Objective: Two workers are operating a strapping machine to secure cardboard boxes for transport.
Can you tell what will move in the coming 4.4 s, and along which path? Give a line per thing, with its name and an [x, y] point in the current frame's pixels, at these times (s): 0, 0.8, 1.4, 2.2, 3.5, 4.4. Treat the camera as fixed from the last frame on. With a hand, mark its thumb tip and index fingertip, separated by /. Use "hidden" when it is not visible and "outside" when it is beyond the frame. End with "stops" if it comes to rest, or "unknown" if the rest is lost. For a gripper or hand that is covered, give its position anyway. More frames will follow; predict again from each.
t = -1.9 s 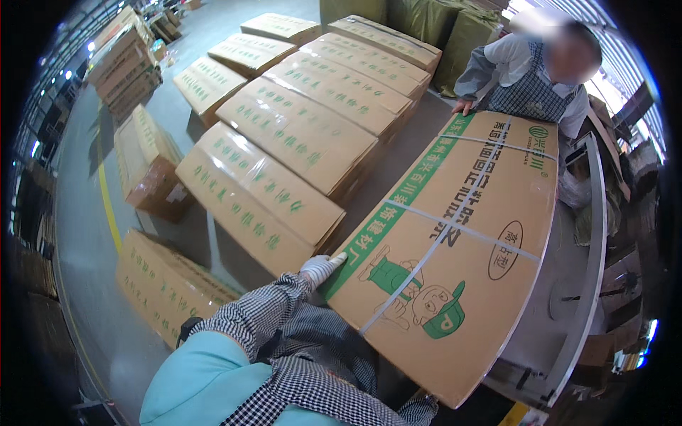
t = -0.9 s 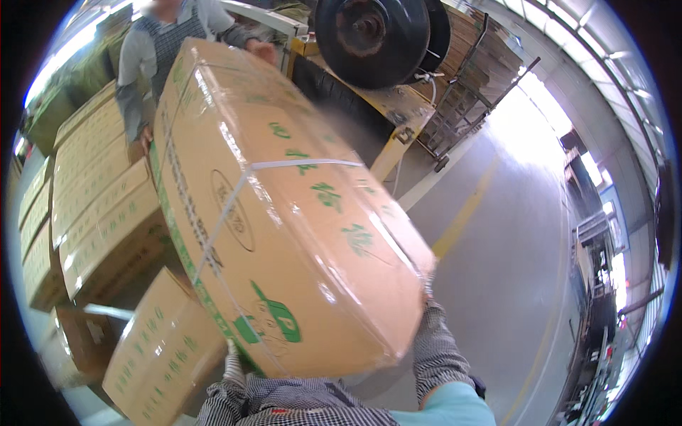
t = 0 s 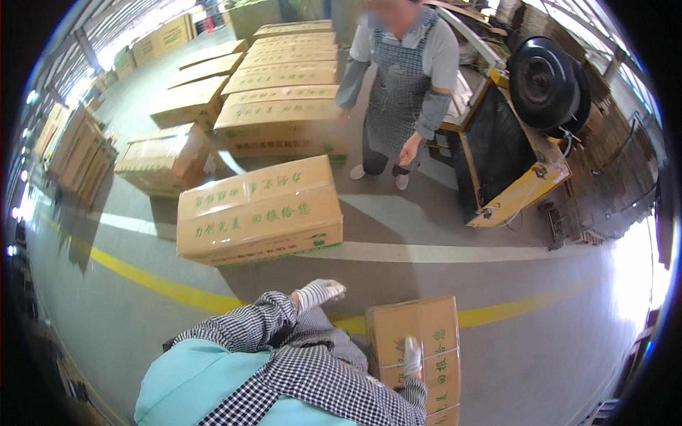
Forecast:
large cardboard box with green print: [418, 357] [421, 382] [421, 382] [421, 382] hidden hidden
left hand: [341, 294]/[345, 297] [250, 307]/[258, 309] [223, 308]/[224, 312] [284, 276]/[288, 280] [377, 135]/[378, 139] [384, 121]/[384, 126]
right hand: [404, 346]/[402, 345] [350, 356]/[353, 356] [332, 354]/[337, 356] [372, 362]/[369, 367] [454, 173]/[449, 179] [437, 149]/[436, 154]

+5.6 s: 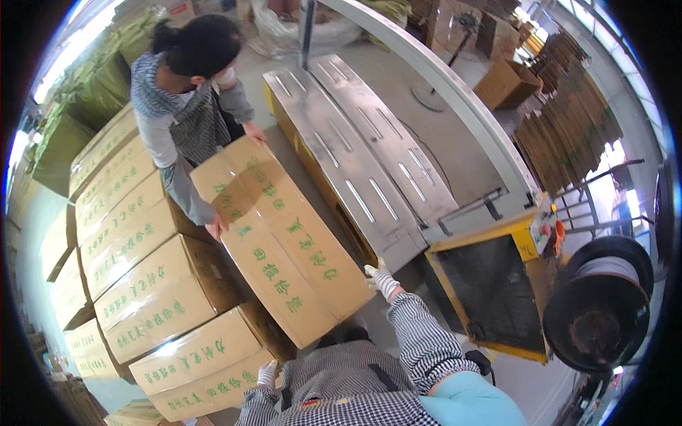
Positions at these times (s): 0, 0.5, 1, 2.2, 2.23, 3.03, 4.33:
left hand: [275, 361]/[279, 362] [272, 359]/[275, 360] [268, 365]/[272, 365] [345, 257]/[344, 261] [347, 255]/[346, 260] [352, 242]/[351, 249] [367, 215]/[369, 221]
right hand: [364, 264]/[363, 268] [377, 319]/[375, 321] [371, 313]/[368, 314] [444, 269]/[438, 272] [445, 264]/[440, 268] [440, 272]/[431, 279] [416, 231]/[409, 238]

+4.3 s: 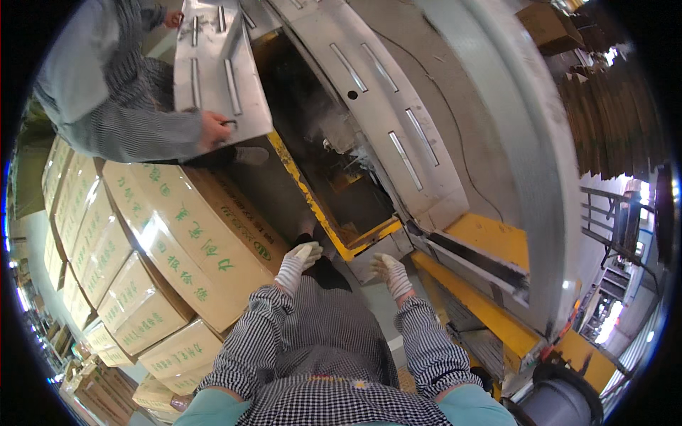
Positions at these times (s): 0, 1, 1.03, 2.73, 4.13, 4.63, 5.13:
left hand: [308, 244]/[315, 243] [361, 171]/[359, 167] [372, 170]/[371, 165] [354, 179]/[343, 175] [358, 188]/[358, 185] [348, 187]/[349, 172] [351, 190]/[354, 176]
right hand: [383, 253]/[375, 254] [413, 217]/[415, 209] [425, 216]/[427, 208] [384, 185]/[382, 180] [379, 203]/[376, 201] [388, 204]/[386, 198] [384, 182]/[381, 178]

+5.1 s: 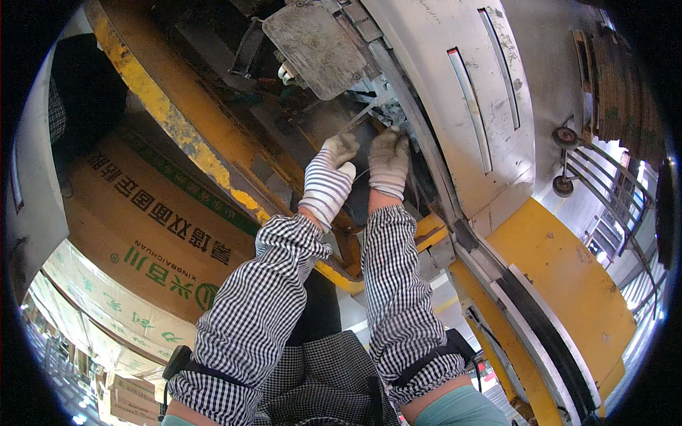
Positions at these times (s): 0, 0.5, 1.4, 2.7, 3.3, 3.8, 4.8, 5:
left hand: [349, 168]/[352, 137] [340, 168]/[338, 138] [198, 326]/[188, 305] [191, 365]/[189, 347] [194, 359]/[192, 343] [219, 374]/[202, 361] [201, 370]/[193, 362] [222, 384]/[212, 378]

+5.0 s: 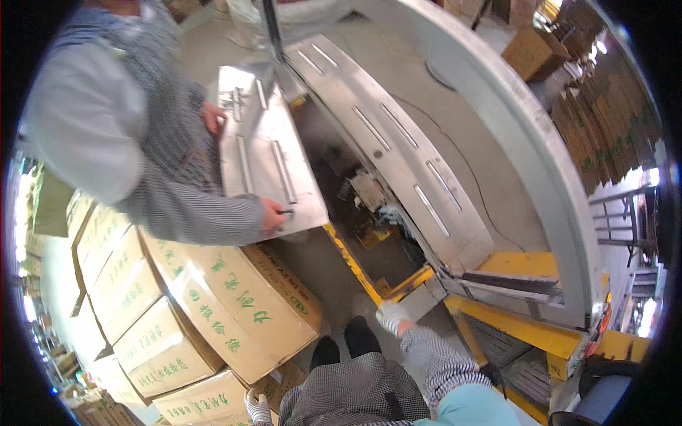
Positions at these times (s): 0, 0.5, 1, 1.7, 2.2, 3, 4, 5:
large cardboard box with green print: [237, 301] [237, 301] [237, 301] [237, 301] [237, 301] [219, 276] [252, 287] [230, 231]
left hand: [262, 394]/[254, 389] [254, 407]/[254, 403] [245, 416]/[247, 414] [258, 393]/[259, 388] [267, 403]/[267, 398] [228, 350]/[229, 347] [236, 350]/[248, 343] [192, 354]/[210, 350]
right hand: [379, 313]/[383, 310] [359, 356]/[363, 352] [337, 376]/[341, 371] [386, 369]/[388, 365] [365, 339]/[369, 336] [319, 306]/[325, 311] [335, 288]/[332, 296] [403, 258]/[400, 263]

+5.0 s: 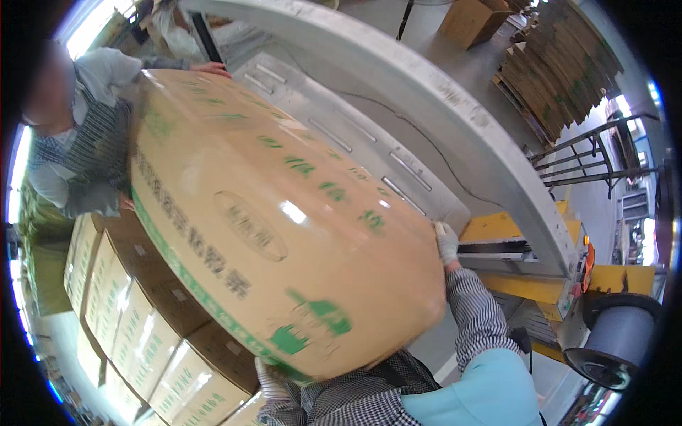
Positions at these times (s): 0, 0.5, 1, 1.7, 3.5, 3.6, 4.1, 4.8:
large cardboard box with green print: [282, 218] [348, 161] [365, 144] [365, 144] [364, 109] [368, 107] [342, 139] [349, 186]
left hand: [259, 353]/[269, 341] [356, 273]/[351, 259] [296, 320]/[299, 311] [318, 307]/[323, 294] [292, 63]/[286, 56] [291, 64]/[286, 58] [219, 136]/[210, 133] [299, 240]/[286, 224]
right hand: [436, 222]/[430, 225] [514, 310]/[531, 299] [551, 307]/[567, 306] [556, 298]/[570, 304] [421, 286]/[406, 288] [421, 284]/[405, 286] [432, 244]/[426, 239] [527, 309]/[540, 297]

